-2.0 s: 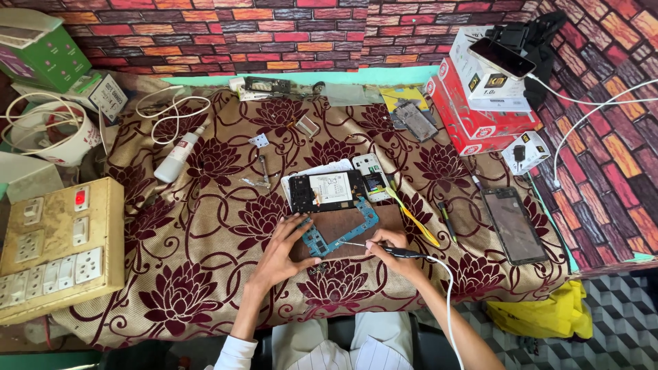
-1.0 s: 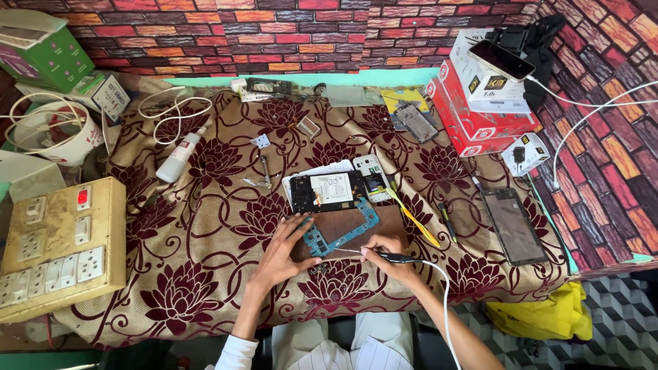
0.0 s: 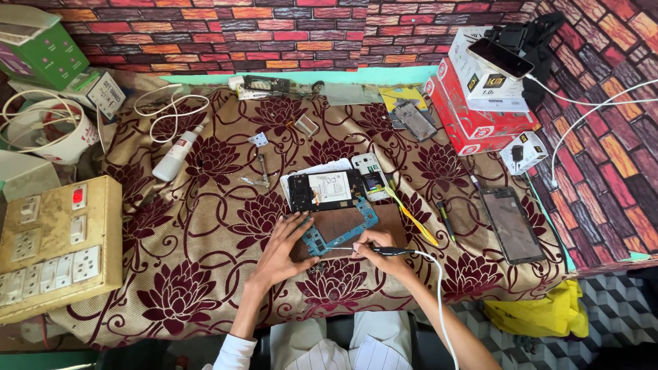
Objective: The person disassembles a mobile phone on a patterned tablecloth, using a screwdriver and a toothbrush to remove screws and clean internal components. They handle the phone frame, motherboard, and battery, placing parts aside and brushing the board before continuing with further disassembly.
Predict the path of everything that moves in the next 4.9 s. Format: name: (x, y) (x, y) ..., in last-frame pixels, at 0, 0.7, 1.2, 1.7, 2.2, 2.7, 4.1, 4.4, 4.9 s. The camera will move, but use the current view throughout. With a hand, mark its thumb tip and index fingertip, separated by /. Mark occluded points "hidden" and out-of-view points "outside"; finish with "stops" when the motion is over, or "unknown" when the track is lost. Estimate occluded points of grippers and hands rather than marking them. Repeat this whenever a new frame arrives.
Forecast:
blue U-shaped circuit board: (347, 236) (346, 235) (341, 234) (339, 231) (339, 230) (336, 227) (334, 237) stops
black soldering iron with white cord: (385, 251) (388, 254) (415, 257) (415, 256) (405, 249) (390, 272) stops
yellow toothbrush: (411, 216) (411, 216) (411, 216) (411, 216) (411, 216) (412, 215) (336, 232) (339, 229) (341, 217)
left hand: (317, 263)/(311, 217) (317, 262)/(311, 219) (310, 262)/(306, 216) (308, 261)/(302, 212) (309, 261)/(301, 212) (306, 255)/(300, 210) (291, 240)/(289, 207) stops
right hand: (355, 246)/(359, 251) (358, 245)/(358, 246) (395, 234)/(397, 228) (390, 241)/(392, 233) (403, 250)/(388, 234) (416, 230)/(419, 210) (358, 239)/(339, 232) (362, 231)/(343, 227) (368, 226)/(347, 218)

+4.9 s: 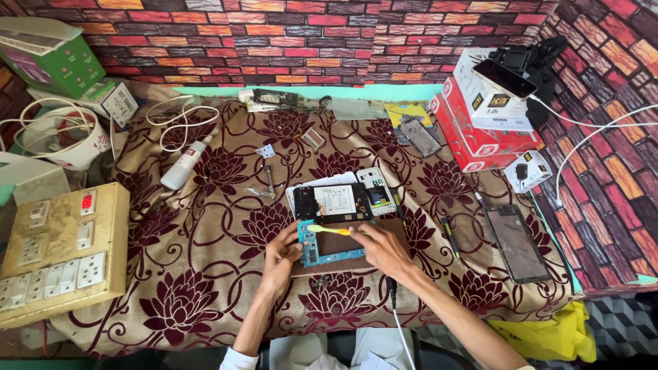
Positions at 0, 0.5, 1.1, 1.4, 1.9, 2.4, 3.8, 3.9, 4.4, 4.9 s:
blue U-shaped circuit board: (340, 256) (335, 258) (334, 250) (316, 267) (288, 305) (281, 292) (343, 205) (344, 206) (337, 204) (337, 204)
yellow toothbrush: (347, 232) (369, 252) (381, 239) (389, 230) (334, 272) (358, 259) (422, 237) (425, 237) (430, 254) (430, 254)
left hand: (297, 251)/(298, 225) (290, 250)/(292, 223) (283, 249)/(279, 220) (275, 238)/(274, 221) (304, 255)/(313, 228) (281, 240)/(281, 216) (308, 192)/(296, 173) (309, 197)/(303, 178) (321, 236)/(315, 208) (317, 233)/(312, 207)
right hand: (374, 242)/(354, 233) (392, 261)/(373, 250) (404, 250)/(387, 237) (397, 239)/(391, 230) (354, 267)/(336, 263) (369, 264)/(361, 258) (421, 245)/(417, 236) (423, 247)/(420, 235) (382, 192)/(389, 180) (371, 190)/(383, 179)

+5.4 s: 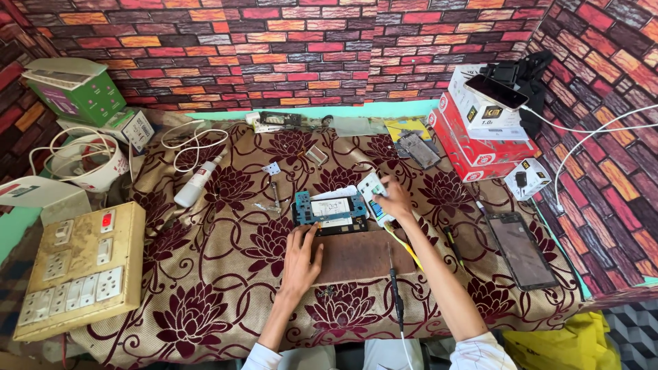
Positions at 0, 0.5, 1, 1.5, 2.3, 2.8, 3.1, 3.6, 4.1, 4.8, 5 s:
white phone housing frame: (375, 197) (357, 248) (352, 262) (351, 264) (343, 269) (335, 272) (341, 264) (342, 255) (329, 253) (321, 254) (315, 253)
black and yellow phone battery: (377, 209) (366, 237) (352, 273) (352, 275) (345, 280) (335, 283) (341, 277) (345, 272) (349, 268) (358, 260) (356, 261)
left hand: (317, 247)/(315, 224) (358, 264)/(341, 232) (338, 265)/(344, 258) (338, 267)/(341, 260) (326, 262)/(326, 261) (317, 259)/(317, 260) (333, 262)/(327, 243) (348, 283)/(332, 236) (336, 269)/(322, 245) (315, 262)/(308, 232) (314, 261)/(304, 231)
right hand: (375, 197)/(383, 182) (360, 256)/(360, 253) (360, 260)/(355, 250) (361, 258)/(356, 249) (353, 267)/(347, 261) (344, 280)/(342, 256) (351, 271)/(351, 254) (344, 274)/(351, 246) (353, 260)/(356, 243) (359, 253)/(365, 244) (358, 254)/(366, 244)

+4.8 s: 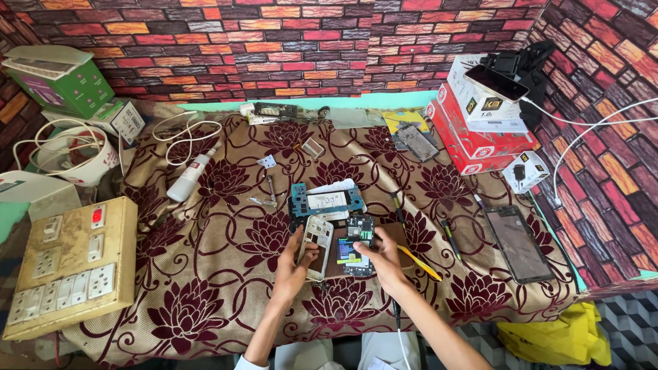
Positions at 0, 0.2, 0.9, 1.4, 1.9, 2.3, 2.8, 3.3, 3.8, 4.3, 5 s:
black soldering iron with white cord: (396, 307) (396, 307) (396, 307) (396, 307) (396, 307) (396, 290) (400, 281) (390, 281) (382, 287) stops
white phone housing frame: (315, 248) (308, 247) (298, 244) (297, 242) (296, 241) (297, 241) (299, 239) stops
phone body with exposed motherboard: (359, 247) (359, 248) (370, 237) (411, 208) (405, 219) (411, 221) stops
black and yellow phone battery: (353, 254) (350, 255) (334, 265) (334, 265) (334, 265) (334, 265) (334, 265) (336, 266) (335, 264) (354, 226) hidden
left hand: (309, 256)/(302, 226) (308, 255)/(298, 225) (302, 249)/(286, 223) (296, 248)/(284, 223) (298, 250)/(282, 221) (306, 254)/(285, 221) (324, 255)/(303, 229) (334, 283)/(329, 251) (334, 280)/(331, 246) (350, 241)/(356, 211) (372, 209)/(377, 184)
right hand: (354, 247)/(360, 237) (352, 247)/(360, 237) (370, 234)/(375, 227) (412, 205)/(417, 189) (411, 240)/(405, 221) (404, 302)/(382, 287) (386, 281)/(381, 271) (380, 283)/(374, 271) (391, 286)/(374, 274) (407, 261)/(408, 252) (408, 261)/(405, 250)

